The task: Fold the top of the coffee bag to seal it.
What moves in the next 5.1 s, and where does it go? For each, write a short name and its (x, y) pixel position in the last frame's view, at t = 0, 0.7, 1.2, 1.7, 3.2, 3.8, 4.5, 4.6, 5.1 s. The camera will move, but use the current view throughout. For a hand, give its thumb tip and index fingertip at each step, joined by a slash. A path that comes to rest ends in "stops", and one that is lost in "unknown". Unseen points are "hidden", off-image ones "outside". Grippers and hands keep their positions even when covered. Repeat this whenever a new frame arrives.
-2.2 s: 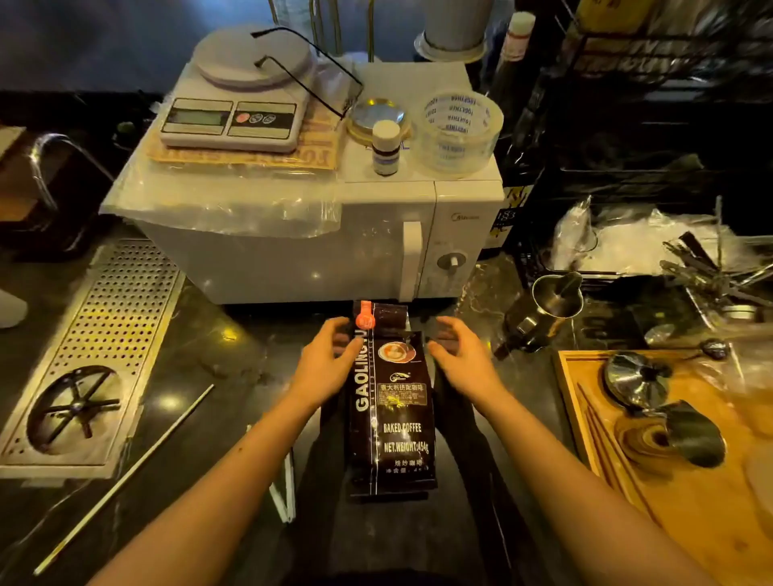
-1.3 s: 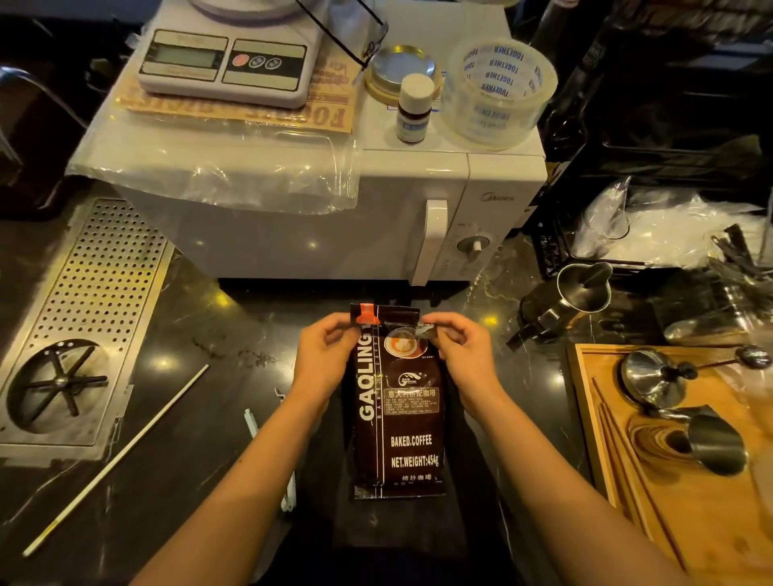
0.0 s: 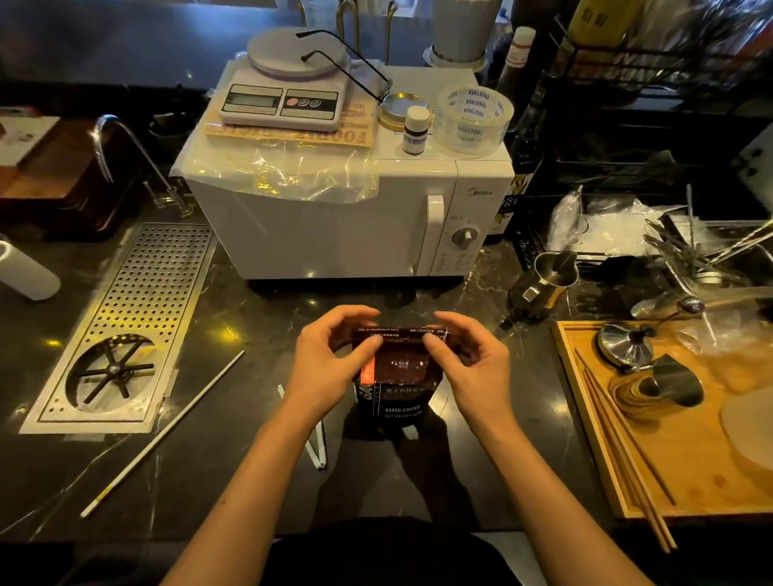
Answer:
left hand: (379, 341)/(378, 315) (397, 335)/(399, 332) (386, 333)/(387, 333) (381, 334)/(386, 338) (367, 345)/(370, 340) (366, 344)/(371, 339) (385, 340)/(385, 333) (392, 339)/(391, 335) (394, 344)/(395, 338)
right hand: (429, 339)/(431, 320) (412, 332)/(408, 331) (406, 329)/(402, 334) (414, 333)/(420, 336) (403, 339)/(406, 343) (426, 339)/(422, 340) (425, 332)/(420, 336) (423, 333)/(418, 336) (413, 335)/(410, 340)

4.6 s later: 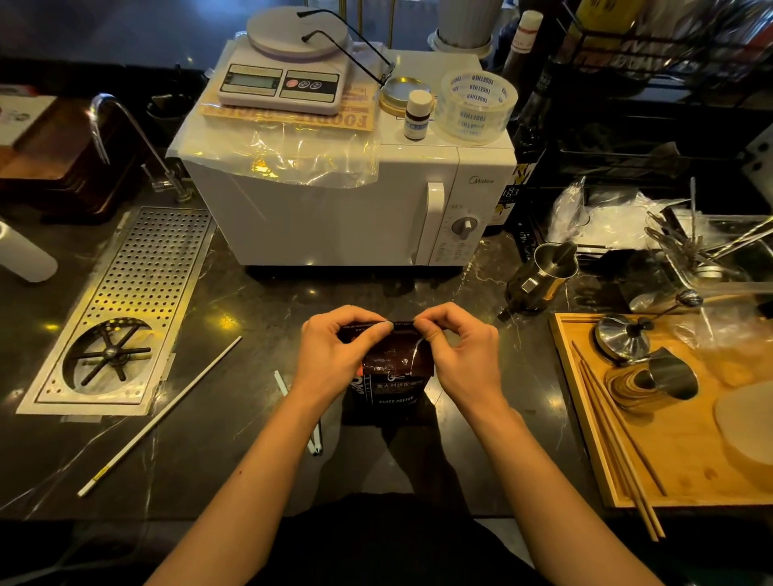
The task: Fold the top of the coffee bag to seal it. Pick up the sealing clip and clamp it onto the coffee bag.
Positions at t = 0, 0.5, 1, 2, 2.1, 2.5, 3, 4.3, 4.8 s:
dark brown coffee bag: (393, 369) (392, 370) (389, 371) (391, 369) (391, 368) (391, 365) (392, 367) (175, 420) (188, 434)
light blue sealing clip: (306, 418) (306, 418) (306, 418) (306, 418) (306, 418) (306, 418) (306, 418) (306, 418) (299, 399)
left hand: (389, 326)/(389, 322) (391, 330)/(392, 324) (368, 328)/(370, 320) (379, 329)/(377, 320) (374, 328)/(376, 318) (360, 324)/(367, 313) (365, 332)/(367, 322) (117, 424)/(107, 415) (131, 440)/(127, 428)
right hand: (420, 320)/(415, 323) (410, 322)/(407, 327) (425, 318)/(418, 314) (412, 326)/(410, 321) (416, 326)/(410, 321) (420, 321)/(419, 318) (422, 325)/(418, 319) (289, 439)/(307, 414) (314, 428)/(326, 424)

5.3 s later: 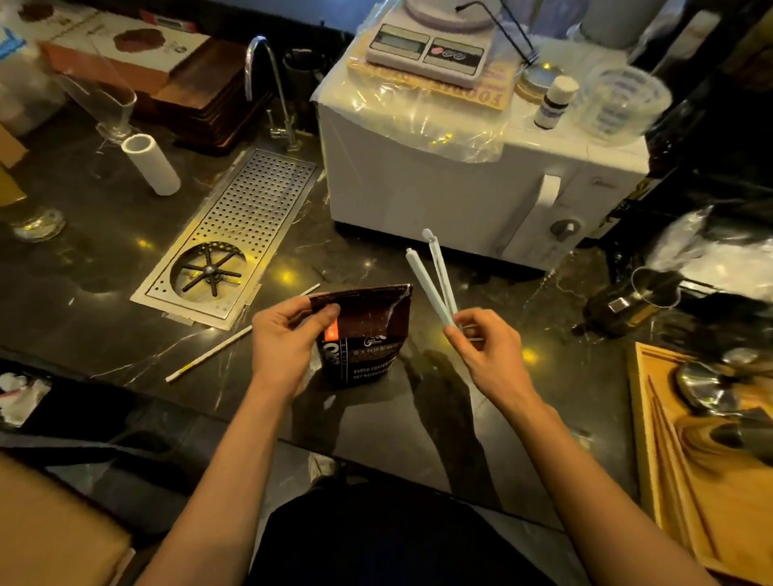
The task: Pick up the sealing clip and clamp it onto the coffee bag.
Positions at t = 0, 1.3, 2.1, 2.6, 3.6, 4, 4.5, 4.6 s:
dark brown coffee bag: (364, 335) (421, 339) stops
light blue sealing clip: (436, 282) (441, 295) (424, 304) (416, 304) (423, 296) stops
left hand: (338, 310)/(339, 294) (397, 303)/(405, 285) (400, 301)/(403, 284) (400, 297)/(385, 263) (389, 294)/(389, 279) (390, 287)/(390, 279) (405, 295)/(407, 277) (406, 294)/(408, 278)
right hand: (450, 329)/(453, 326) (488, 323)/(485, 314) (465, 314)/(475, 291) (458, 309)/(464, 288) (463, 307)/(468, 289) (463, 301)/(468, 283) (455, 305)/(454, 282) (438, 305)/(436, 278)

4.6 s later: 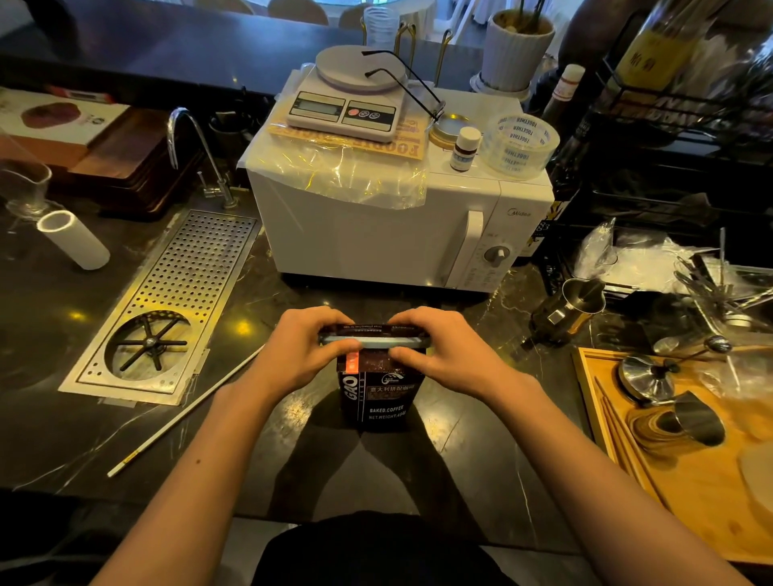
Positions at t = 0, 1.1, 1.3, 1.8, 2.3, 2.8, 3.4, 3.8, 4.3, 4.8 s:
left hand: (358, 342)/(358, 325) (356, 341)/(354, 325) (354, 339)/(353, 324) (345, 333)/(347, 318) (342, 333)/(344, 325) (368, 330)/(364, 323) (368, 319)/(371, 317) (374, 321)/(374, 319) (352, 323)/(357, 324) (353, 327)/(352, 329)
right hand: (391, 348)/(385, 321) (382, 342)/(381, 327) (387, 338)/(384, 324) (412, 337)/(404, 316) (418, 333)/(412, 327) (397, 332)/(398, 321) (390, 319)/(385, 317) (387, 315)/(384, 318) (403, 318)/(397, 322) (420, 324)/(417, 317)

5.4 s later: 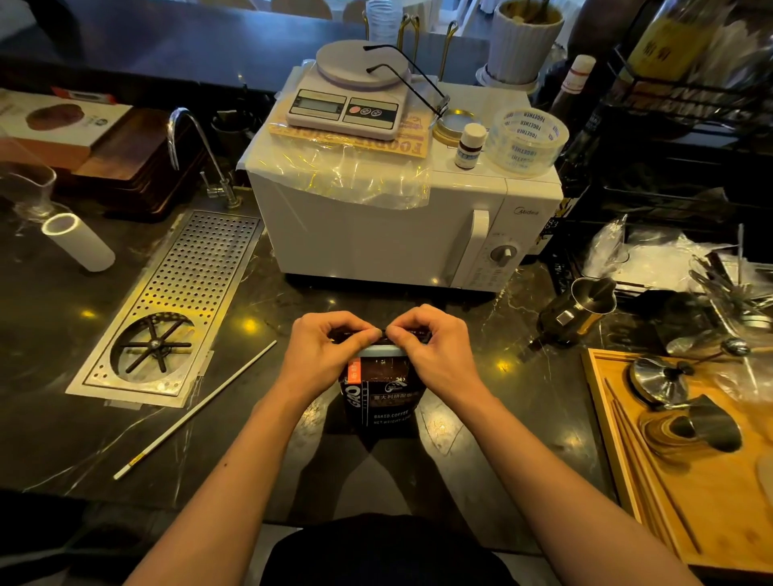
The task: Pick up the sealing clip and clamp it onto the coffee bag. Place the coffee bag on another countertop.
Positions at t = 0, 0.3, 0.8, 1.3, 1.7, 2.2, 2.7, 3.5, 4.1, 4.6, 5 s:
dark brown coffee bag: (383, 384) (383, 383) (383, 377) (383, 378) (384, 374) (386, 360) (412, 262) outside hidden hidden hidden
light blue sealing clip: (377, 350) (377, 349) (375, 337) (376, 337) (377, 332) (378, 316) (410, 209) outside hidden hidden hidden
left hand: (375, 333)/(376, 331) (367, 329)/(369, 330) (363, 358)/(348, 320) (364, 358)/(359, 338) (375, 400)/(347, 352) (369, 387)/(348, 342) (386, 302)/(367, 246) outside unknown
right hand: (390, 328)/(390, 330) (397, 325)/(401, 330) (399, 364)/(406, 333) (400, 364)/(409, 333) (402, 390)/(423, 349) (405, 382)/(416, 345) (429, 304)/(463, 261) outside unknown

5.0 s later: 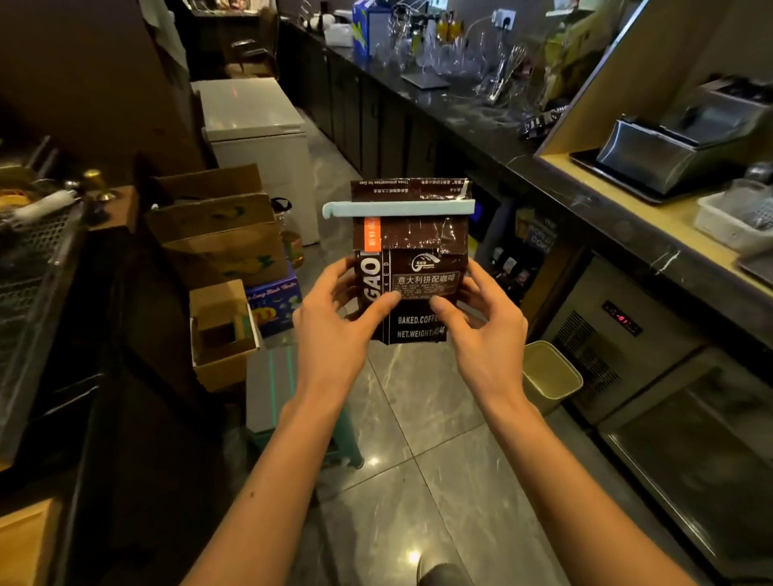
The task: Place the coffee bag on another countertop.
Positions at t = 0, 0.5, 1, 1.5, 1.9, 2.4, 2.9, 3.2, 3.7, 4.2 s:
dark brown coffee bag: (411, 262) (492, 163) (469, 116) (454, 79) (481, 62) (494, 59) (498, 78) (514, 97) (529, 105) (530, 112)
light blue sealing clip: (399, 209) (487, 126) (465, 88) (453, 57) (481, 42) (497, 41) (508, 65) (525, 85) (544, 94) (546, 103)
left hand: (401, 289)/(369, 248) (488, 178)/(459, 156) (463, 122)/(445, 103) (449, 85)/(437, 74) (475, 67)/(466, 56) (486, 62)/(482, 48) (488, 79)/(493, 70) (505, 95)/(510, 91) (522, 100)/(523, 105) (527, 102)/(527, 109)
right hand: (438, 295)/(461, 249) (508, 187)/(523, 162) (479, 128)/(492, 109) (462, 92)/(475, 78) (487, 75)/(498, 65) (497, 70)/(511, 62) (495, 87)/(512, 86) (509, 103)/(524, 106) (525, 107)/(535, 113) (527, 117)/(537, 122)

